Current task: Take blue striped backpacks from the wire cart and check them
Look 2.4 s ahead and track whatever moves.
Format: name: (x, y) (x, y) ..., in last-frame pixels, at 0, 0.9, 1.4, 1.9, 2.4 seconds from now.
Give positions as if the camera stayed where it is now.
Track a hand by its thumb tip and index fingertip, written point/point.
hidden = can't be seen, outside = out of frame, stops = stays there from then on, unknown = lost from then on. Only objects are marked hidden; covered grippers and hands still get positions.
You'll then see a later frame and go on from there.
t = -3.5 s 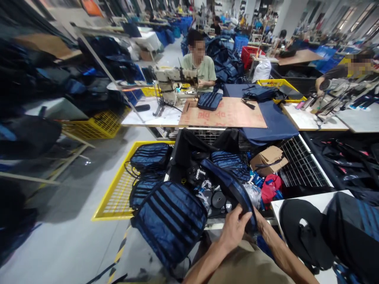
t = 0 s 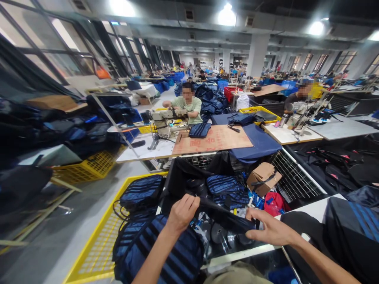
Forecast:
blue striped backpack: (225, 221) (231, 229) (252, 222) (223, 217) (219, 240)
left hand: (195, 199)/(200, 199) (221, 219)/(224, 211) (202, 248)/(203, 247) (171, 207)/(175, 204) (209, 237)/(209, 231)
right hand: (246, 234)/(251, 227) (238, 215)/(228, 208) (276, 174)/(271, 169) (265, 202)/(265, 202) (228, 225)/(215, 218)

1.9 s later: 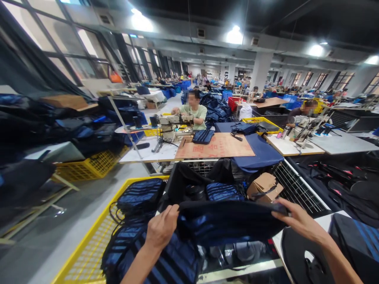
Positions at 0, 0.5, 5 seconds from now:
blue striped backpack: (228, 223) (224, 247) (160, 243)
blue striped backpack: (225, 193) (225, 193) (208, 203)
left hand: (178, 210)/(181, 207) (215, 242)/(214, 237) (218, 213)/(218, 220)
right hand: (270, 211)/(270, 211) (232, 232)/(220, 223) unknown

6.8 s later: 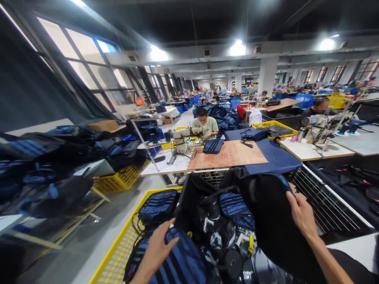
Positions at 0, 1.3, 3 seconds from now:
blue striped backpack: hidden (242, 253) (261, 241)
left hand: (178, 234)/(175, 222) (210, 235)/(221, 226) (201, 240)/(201, 239)

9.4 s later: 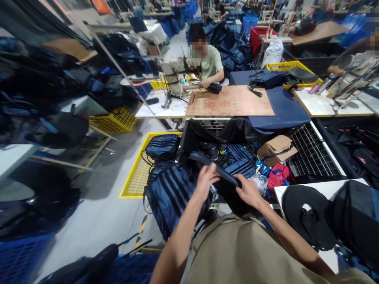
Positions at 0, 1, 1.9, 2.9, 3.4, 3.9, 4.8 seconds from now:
blue striped backpack: (220, 180) (224, 189) (271, 181) (250, 193) (238, 188) (241, 184) (270, 188)
left hand: (214, 164)/(215, 168) (210, 162)/(204, 166) (171, 174)/(167, 166) (251, 206)/(250, 195) (204, 169)/(214, 164) (213, 176)/(224, 167) (219, 203)/(215, 198)
right hand: (239, 189)/(233, 178) (242, 206)/(239, 192) (293, 157)/(288, 158) (261, 191)/(258, 179) (256, 205)/(262, 200) (269, 171)/(267, 170) (312, 153)/(307, 143)

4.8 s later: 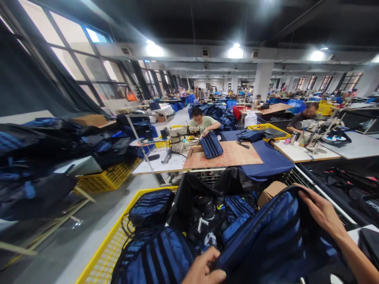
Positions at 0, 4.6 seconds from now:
blue striped backpack: (275, 241) outside
right hand: (299, 195)/(293, 186) (240, 236)/(240, 239)

